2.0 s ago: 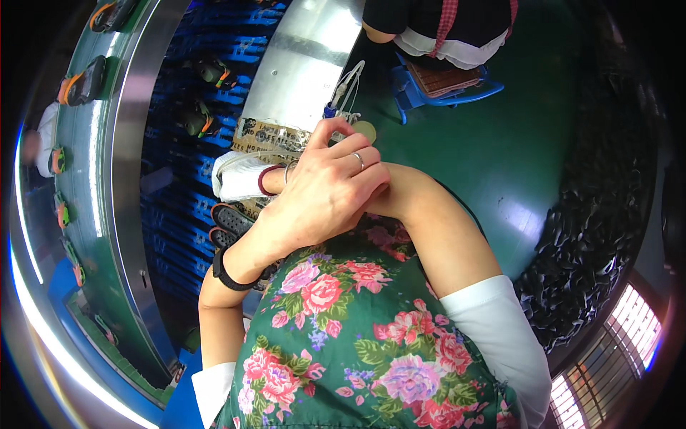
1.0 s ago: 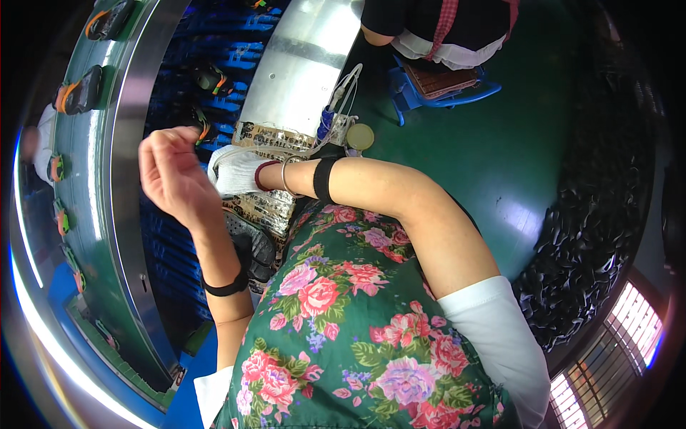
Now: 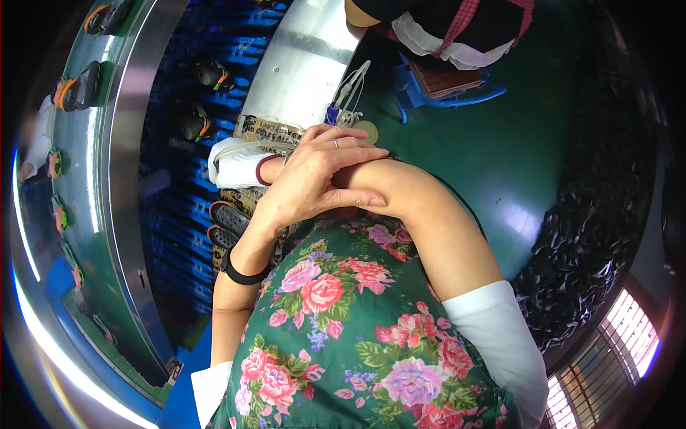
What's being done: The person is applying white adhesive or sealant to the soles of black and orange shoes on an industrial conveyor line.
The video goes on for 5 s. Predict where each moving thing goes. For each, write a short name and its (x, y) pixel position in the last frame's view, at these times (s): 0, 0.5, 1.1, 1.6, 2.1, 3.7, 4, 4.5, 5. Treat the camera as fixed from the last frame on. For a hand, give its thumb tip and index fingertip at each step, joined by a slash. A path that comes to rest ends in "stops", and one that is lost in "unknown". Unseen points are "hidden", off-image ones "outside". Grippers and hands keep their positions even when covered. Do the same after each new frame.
glue brush with feed tube: hidden hidden hidden hidden (265, 152) (274, 153) (261, 144) (185, 229) (187, 270)
black sole with orange heel: hidden hidden hidden hidden hidden (144, 125) (158, 208) (192, 254) (190, 294)
left hand: (374, 210)/(380, 152) (373, 210)/(375, 155) (376, 186)/(392, 160) (321, 98)/(321, 90) outside (187, 165)/(170, 124) (184, 224)/(188, 197) (187, 258)/(209, 213) (192, 281)/(195, 246)
right hand: (335, 188)/(323, 174) (338, 191)/(324, 177) (343, 185)/(328, 172) (267, 154)/(256, 159) (259, 151)/(257, 147) (275, 158)/(270, 154) (259, 144)/(255, 139) (196, 233)/(183, 220) (200, 274)/(186, 271)

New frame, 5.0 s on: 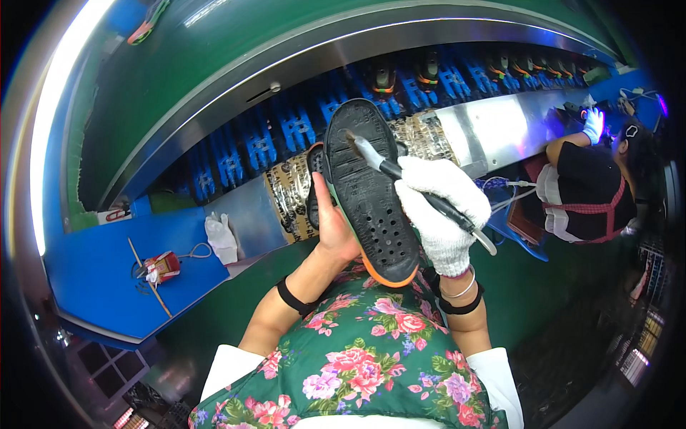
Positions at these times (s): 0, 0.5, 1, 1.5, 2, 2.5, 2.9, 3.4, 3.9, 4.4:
glue brush with feed tube: (402, 175) (355, 157) (344, 182) (371, 163) (347, 211) (358, 202) (353, 216) (367, 228) (375, 225) (388, 228)
black sole with orange heel: (371, 193) (359, 185) (359, 166) (356, 170) (346, 170) (345, 168) (340, 155) (338, 147) (348, 139) (360, 139)
left hand: (308, 173)/(379, 159) (313, 184)/(378, 166) (319, 180)/(377, 170) (308, 172)/(373, 162) (290, 167)/(375, 165) (277, 153)/(372, 169) (267, 144)/(364, 154) (260, 136)/(361, 132) (255, 134)/(367, 143) (261, 128)/(376, 135)
right hand: (404, 190)/(409, 177) (373, 214)/(368, 201) (374, 232)/(365, 193) (379, 219)/(371, 193) (368, 238)/(356, 221) (368, 247)/(359, 233) (367, 251)/(356, 240) (379, 253)/(375, 239) (385, 253)/(384, 239) (393, 251)/(396, 240)

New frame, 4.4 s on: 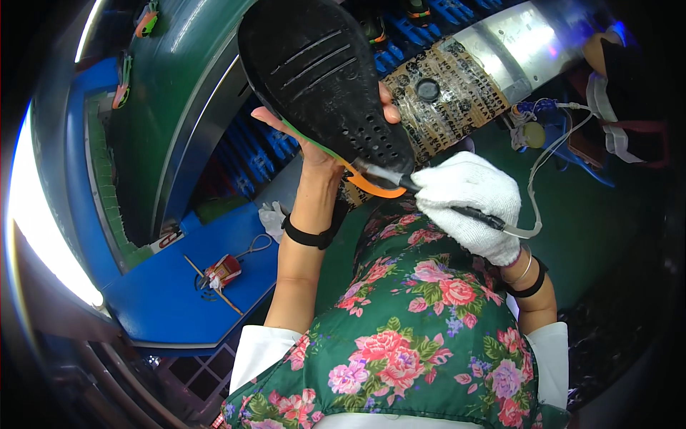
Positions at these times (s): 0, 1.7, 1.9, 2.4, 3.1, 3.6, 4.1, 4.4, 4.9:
glue brush with feed tube: (413, 184) (445, 173) (451, 172) (455, 173) (429, 196) (418, 204) (434, 202) (417, 199) (430, 190)
black sole with orange heel: (327, 94) (386, 83) (388, 85) (386, 88) (384, 87) (357, 94) (349, 88) (349, 87) (367, 84)
left hand: (245, 121)/(369, 81) (318, 45)/(403, 50) (340, 33)/(405, 59) (335, 36)/(402, 67) (278, 61)/(370, 23) (276, 103)/(397, 97) (261, 93)/(379, 76) (262, 92)/(380, 69) (273, 97)/(367, 41)
right hand: (427, 211)/(424, 197) (451, 190)/(454, 178) (457, 186)/(460, 175) (466, 187)/(468, 173) (446, 223)/(443, 216) (438, 233)/(434, 224) (447, 223)/(449, 215) (434, 230)/(429, 222) (445, 221)/(442, 211)

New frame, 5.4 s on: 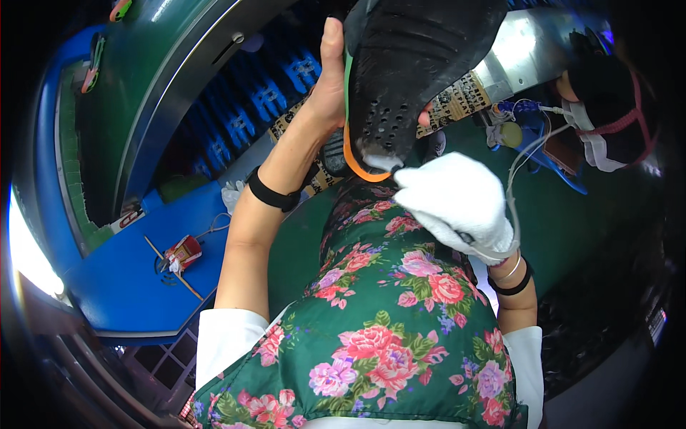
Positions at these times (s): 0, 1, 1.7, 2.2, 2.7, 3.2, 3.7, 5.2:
glue brush with feed tube: (399, 171) (434, 125) (428, 133) (432, 77) (403, 97) (379, 127) (393, 125) (371, 197)
black sole with orange heel: (402, 73) (385, 102) (383, 114) (392, 119) (386, 107) (361, 81) (354, 62) (406, 83)
left hand: (297, 24)/(412, 36) (362, 75)/(411, 89) (319, 108)/(383, 102) (350, 113)/(409, 110) (349, 111)/(405, 109) (316, 90)/(400, 73) (295, 75)/(395, 48) (347, 64)/(395, 71)
right hand: (417, 206)/(410, 195) (445, 148)/(445, 132) (438, 156)/(440, 146) (445, 134)/(439, 112) (415, 154)/(405, 128) (408, 154)/(403, 141) (403, 167)/(401, 157) (401, 219)/(381, 211)

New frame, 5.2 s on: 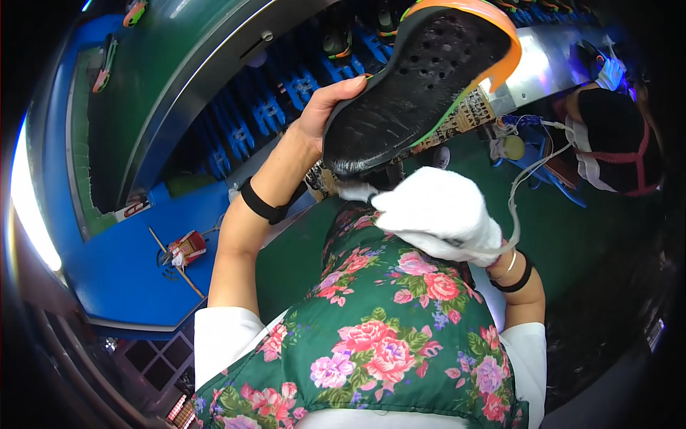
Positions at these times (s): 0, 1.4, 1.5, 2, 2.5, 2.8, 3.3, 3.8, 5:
glue brush with feed tube: (375, 199) (431, 128) (460, 151) (483, 162) (480, 137) (485, 122) (476, 115) (464, 104) (478, 77)
black sole with orange heel: (413, 94) (409, 88) (415, 75) hidden hidden hidden hidden hidden hidden
left hand: (359, 74)/(404, 83) (367, 74)/(420, 85) (362, 57)/(432, 75) unknown
right hand: (402, 223)/(384, 213) (445, 145)/(446, 131) (472, 166)/(477, 148) (488, 173)/(495, 156) (484, 144)/(484, 131) (485, 128)/(483, 117) (481, 121)/(478, 109) (469, 107)/(465, 96) (470, 77)/(467, 70)

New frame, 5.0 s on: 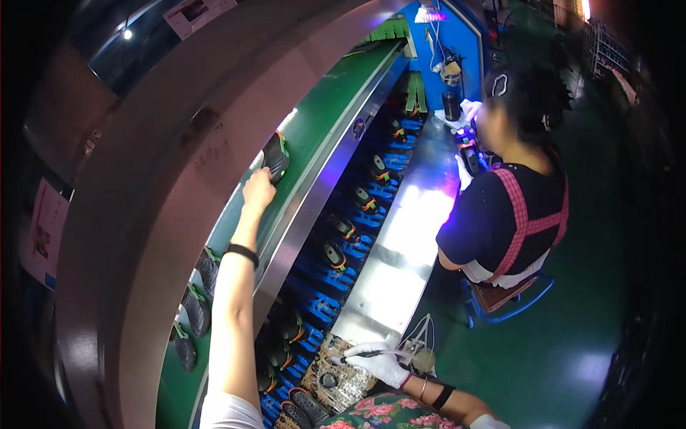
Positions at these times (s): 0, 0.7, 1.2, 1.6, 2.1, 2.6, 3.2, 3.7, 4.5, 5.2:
glue brush with feed tube: (356, 356) (355, 366) (308, 394) (307, 391) (301, 390) (286, 389) (276, 390) (275, 385) (285, 405) (296, 412)
black sole with orange heel: (275, 157) (238, 355) (320, 421) (323, 416) (297, 402) (294, 395) (298, 389) (299, 383) (295, 374) (274, 385)
left hand: (267, 186)/(266, 178) (177, 342)/(179, 330) (284, 378)/(306, 375) (298, 397)/(341, 392) (274, 397)/(316, 382) (270, 393)/(298, 369) (280, 396)/(305, 371) (281, 390)/(310, 362) (281, 384)/(309, 365) (256, 392)/(305, 381)
right hand: (350, 362)/(348, 357) (352, 364)/(349, 357) (320, 396)/(314, 386) (319, 397)/(310, 386) (313, 397)/(306, 386) (302, 396)/(294, 393) (299, 402)/(285, 396) (300, 408)/(282, 400) (305, 417)/(288, 413) (316, 424)/(304, 421)

